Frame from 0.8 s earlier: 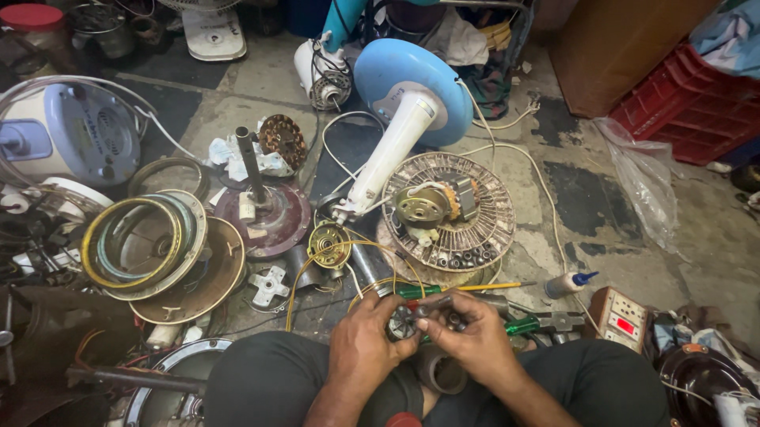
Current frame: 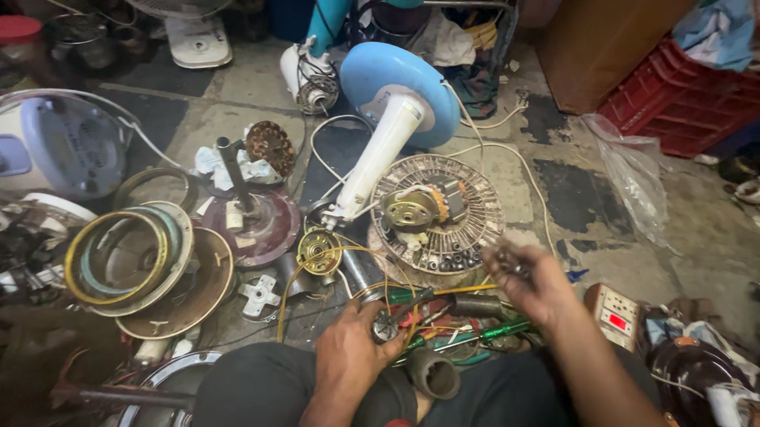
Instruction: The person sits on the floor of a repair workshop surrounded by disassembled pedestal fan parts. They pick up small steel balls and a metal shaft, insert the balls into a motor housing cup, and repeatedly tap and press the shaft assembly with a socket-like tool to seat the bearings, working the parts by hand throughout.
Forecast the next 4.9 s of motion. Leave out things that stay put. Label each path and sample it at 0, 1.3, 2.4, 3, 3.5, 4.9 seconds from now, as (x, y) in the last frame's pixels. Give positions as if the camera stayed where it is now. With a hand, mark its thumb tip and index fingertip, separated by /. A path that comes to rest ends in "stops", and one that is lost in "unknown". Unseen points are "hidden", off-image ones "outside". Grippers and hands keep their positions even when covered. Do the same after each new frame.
metal rotor with shaft: (385, 326) (387, 329) (390, 325) (389, 319) (387, 321) (363, 301)
dark metal socket-like tool: (508, 263) (431, 309) (423, 307) (443, 299) hidden (429, 313)
left hand: (405, 335)/(383, 303) (402, 341)/(385, 306) (405, 342)/(391, 298) (413, 322)/(386, 294) (408, 325)/(387, 294) (350, 289)/(356, 284)
right hand: (516, 252)/(502, 245) (450, 311)/(445, 295) (408, 334)/(405, 314) (423, 321)/(420, 281) (462, 285)/(455, 265) (411, 325)/(412, 303)

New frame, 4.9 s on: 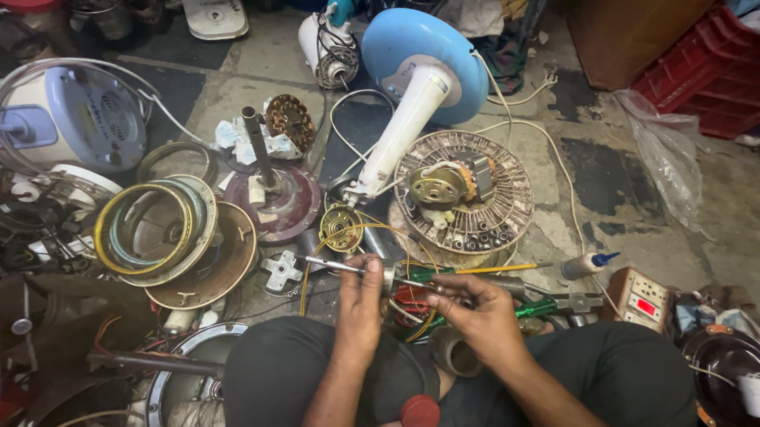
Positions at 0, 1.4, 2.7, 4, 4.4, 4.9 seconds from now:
dark metal socket-like tool: (451, 292) (408, 280) (536, 267) hidden hidden hidden
left hand: (373, 266)/(378, 262) (356, 261)/(398, 276) (346, 265)/(373, 275) (347, 265)/(375, 276) (346, 267)/(371, 280) (350, 267)/(377, 282)
right hand: (433, 303)/(434, 281) (400, 293)/(398, 270) (534, 241)/(517, 229) (505, 298)/(502, 292) (503, 216)/(506, 213) (534, 255)/(497, 234)

